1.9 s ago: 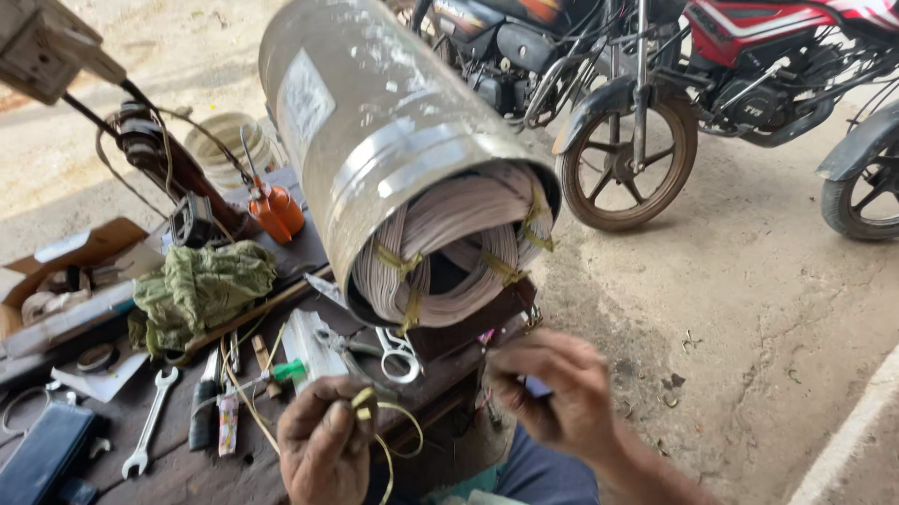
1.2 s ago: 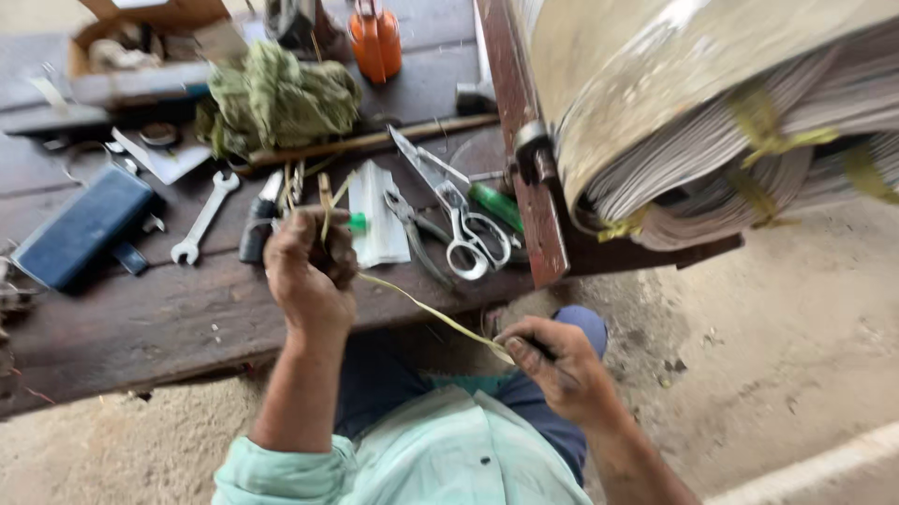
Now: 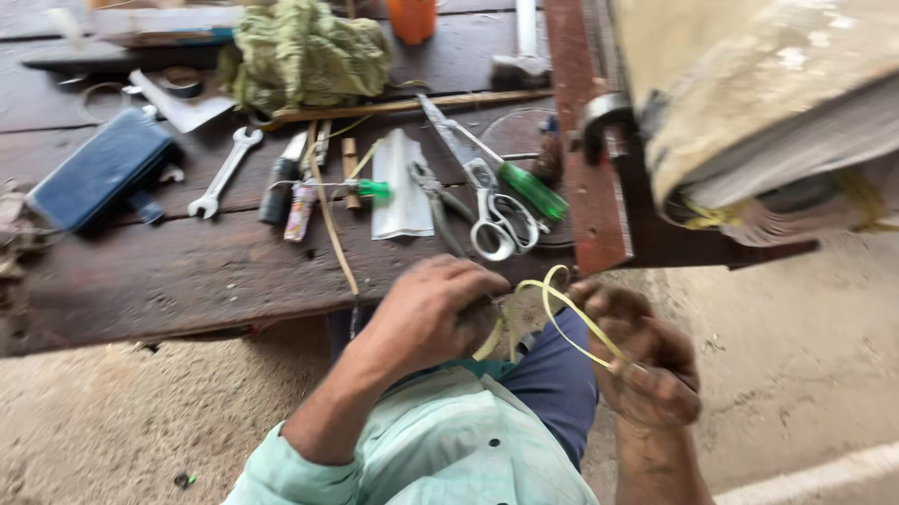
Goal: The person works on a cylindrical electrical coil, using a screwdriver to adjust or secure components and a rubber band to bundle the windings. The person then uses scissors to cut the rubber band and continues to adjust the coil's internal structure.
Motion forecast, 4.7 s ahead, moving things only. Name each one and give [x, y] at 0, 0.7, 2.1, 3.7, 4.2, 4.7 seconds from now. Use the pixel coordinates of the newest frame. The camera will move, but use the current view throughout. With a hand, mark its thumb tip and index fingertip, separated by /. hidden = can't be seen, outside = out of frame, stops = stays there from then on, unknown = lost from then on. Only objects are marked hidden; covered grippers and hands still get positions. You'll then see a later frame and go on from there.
yellow binding strip: [548, 292] [533, 283] [539, 299] [739, 411] hidden hidden
left hand: [488, 320]/[497, 285] [525, 324]/[530, 290] [518, 320]/[521, 297] [473, 308]/[483, 293] [468, 297]/[476, 290] [502, 307]/[504, 295]
right hand: [634, 375]/[618, 376] [541, 355]/[540, 337] [519, 319]/[537, 310] [747, 449]/[803, 473] unknown

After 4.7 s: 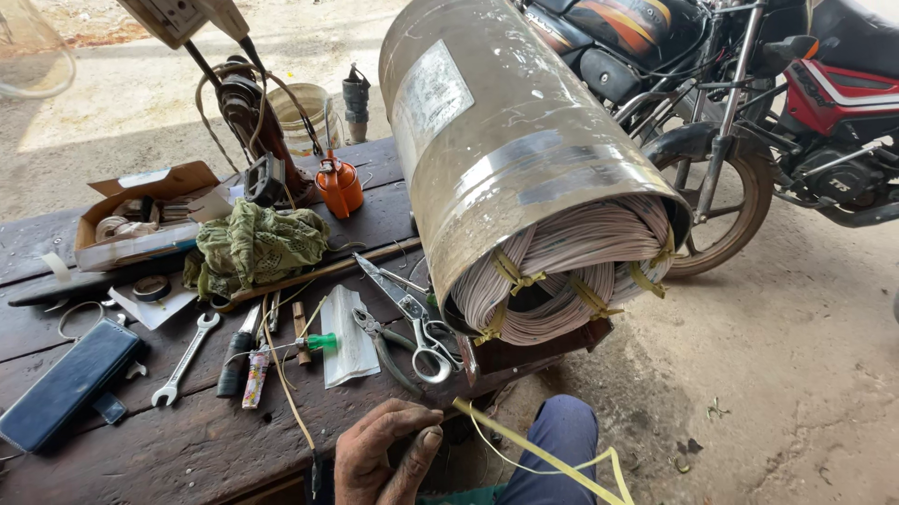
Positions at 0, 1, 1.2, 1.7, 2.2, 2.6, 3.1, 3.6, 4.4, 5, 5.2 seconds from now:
yellow binding strip: hidden [460, 437] [496, 432] [637, 374] [674, 261] [680, 241] [653, 185] [592, 137] [685, 388] [611, 351] [601, 344]
small green-handled screwdriver: [303, 344] [303, 344] [303, 344] [313, 313] [333, 373] [298, 427] [302, 418] outside [507, 483] [490, 453] [484, 452]
metal cylindrical motor stator with white windings: [523, 161] [523, 161] [523, 161] [523, 161] [511, 168] [504, 164] [503, 170] [509, 157] [515, 169] stops
left hand: [435, 430]/[437, 418] [406, 436]/[408, 437] [351, 370]/[345, 354] [307, 331]/[316, 298] [352, 376]/[323, 357] [316, 439]/[302, 391] [313, 433]/[322, 387] outside outside [539, 498]/[524, 446] [530, 491]/[516, 454]

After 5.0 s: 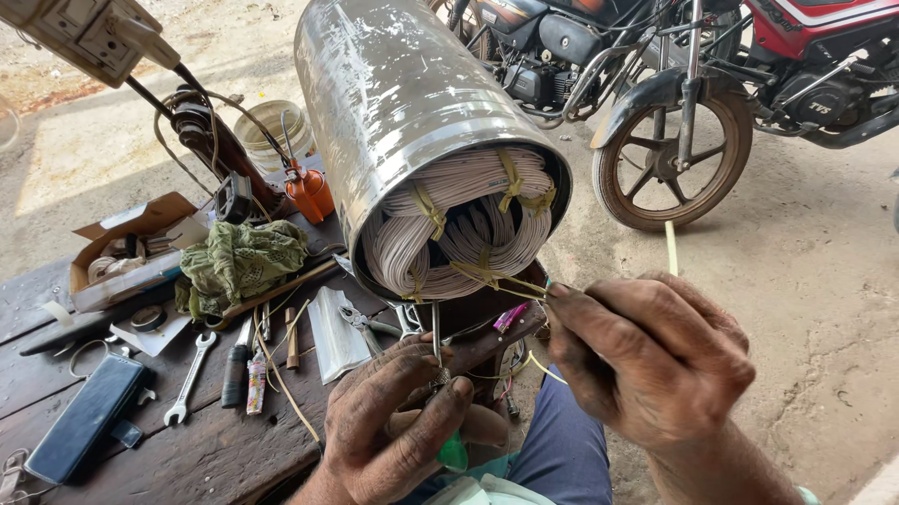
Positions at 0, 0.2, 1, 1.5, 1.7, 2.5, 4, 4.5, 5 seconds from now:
yellow binding strip: [527, 288] [517, 283] [486, 283] [475, 362] [469, 370] [451, 345] [468, 309] [474, 301] [476, 326]
small green-handled screwdriver: [444, 400] [436, 400] [445, 398] [443, 396] [429, 402] [266, 388] [307, 342] stops
left hand: [495, 432]/[463, 385] [486, 427]/[458, 393] [521, 434]/[493, 398] [522, 433]/[494, 397] [519, 456]/[478, 393] [330, 420]/[373, 382] [462, 364]/[457, 337] [463, 339]/[443, 309] [493, 420]/[484, 393]
right hand: [547, 316]/[564, 295] [530, 312]/[546, 280] [499, 300]/[510, 274] [468, 286]/[480, 268] [463, 289]/[472, 267] [498, 288]/[465, 252] [483, 300]/[494, 281] [466, 325]/[479, 311] [505, 329]/[531, 298]

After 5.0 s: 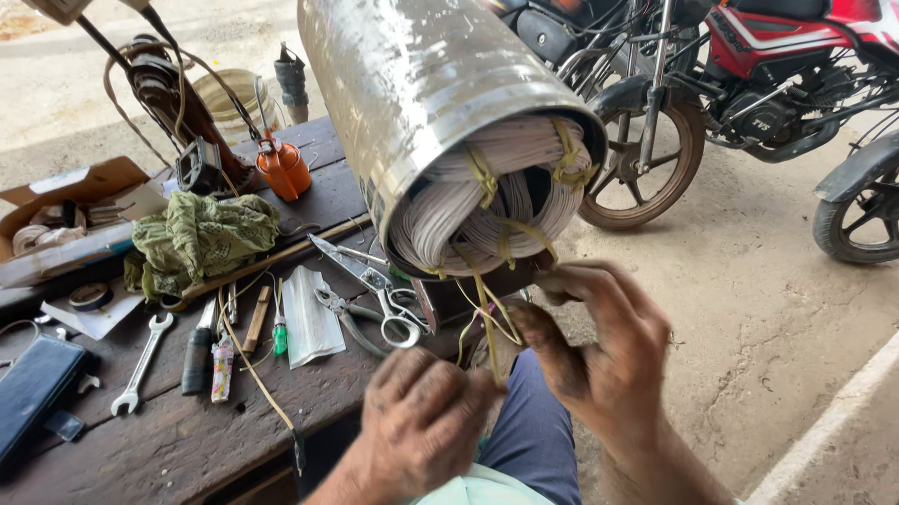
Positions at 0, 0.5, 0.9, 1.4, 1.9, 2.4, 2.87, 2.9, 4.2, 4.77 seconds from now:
yellow binding strip: [487, 306] [484, 293] [507, 293] [488, 319] [490, 309] [494, 306] [548, 363] [548, 365] [473, 309] [488, 307]
left hand: [499, 400]/[493, 372] [473, 427]/[457, 414] [513, 442]/[498, 423] [489, 382]/[481, 377] [568, 453]/[543, 446] [603, 458]/[577, 456] [662, 278]/[594, 272] [668, 277]/[600, 270] [456, 421]/[474, 395] [529, 435]/[519, 417]
right hand: [520, 308]/[547, 278] [577, 390]/[535, 372] [624, 426]/[559, 403] [648, 269]/[558, 299] [645, 315]/[592, 380] [546, 290]/[514, 323] [599, 466]/[540, 469] [597, 471]/[540, 474] [554, 442]/[556, 415] [495, 406]/[486, 388]

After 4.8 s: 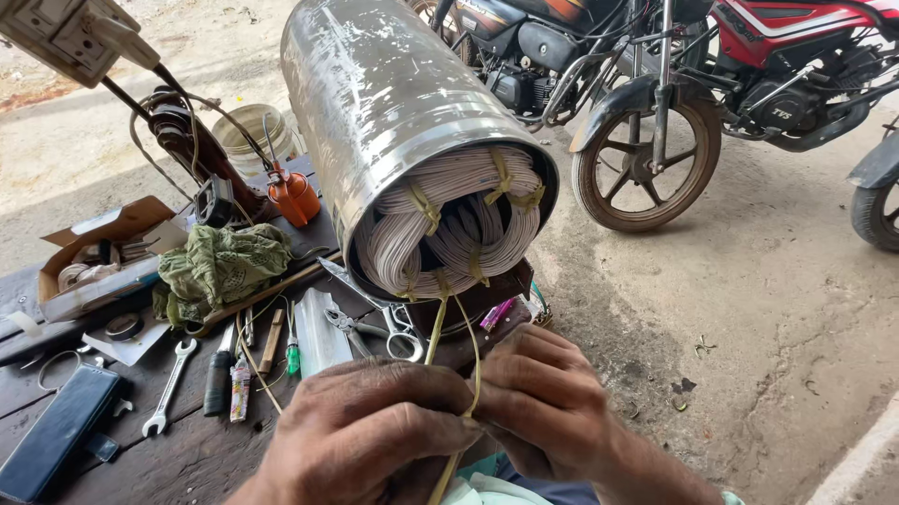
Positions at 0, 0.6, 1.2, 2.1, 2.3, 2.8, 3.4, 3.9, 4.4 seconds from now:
yellow binding strip: [452, 323] [433, 322] [456, 305] [435, 306] [424, 314] [391, 322] [405, 316] [408, 320] [411, 321]
left hand: [483, 443]/[470, 426] [404, 401]/[445, 404] [390, 389]/[381, 385] [490, 458]/[491, 437] [469, 455]/[480, 435] [433, 456]/[446, 442] [439, 454]/[434, 416] [459, 441]/[462, 413] [432, 456]/[422, 444]
right hand: [469, 417]/[461, 400] [471, 387]/[444, 354] [577, 197]/[613, 204] [541, 243]/[531, 251] [527, 255]/[514, 270] [449, 283]/[447, 259] [484, 488]/[486, 489] [457, 450]/[469, 418] [445, 420]/[416, 390]

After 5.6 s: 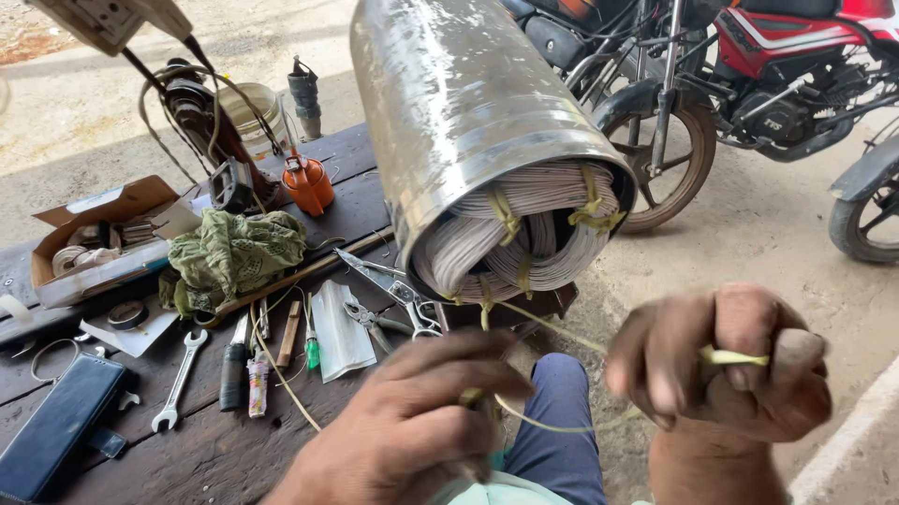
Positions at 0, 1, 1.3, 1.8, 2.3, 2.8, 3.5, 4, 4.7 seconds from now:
yellow binding strip: [499, 306] [492, 308] [469, 322] [469, 319] [449, 319] [433, 325] [405, 317] [420, 287] [412, 288]
large steel scissors: [402, 292] [402, 292] [402, 292] [402, 292] [402, 292] [428, 346] [569, 391] [603, 387] [563, 382]
left hand: [482, 467]/[464, 442] [446, 428]/[430, 409] [474, 368]/[405, 332] [473, 350]/[440, 301] [435, 346]/[424, 317] [420, 340]/[412, 323] [400, 325]/[385, 319] [416, 305]/[407, 301] [406, 313]/[398, 305]
right hand: [803, 339]/[732, 375] [632, 433]/[613, 431] [465, 440]/[465, 432] [462, 369]/[452, 356] [480, 354]/[484, 343] [439, 347]/[436, 343] [594, 431]/[588, 418] [656, 426]/[657, 415] [675, 412]/[668, 379]

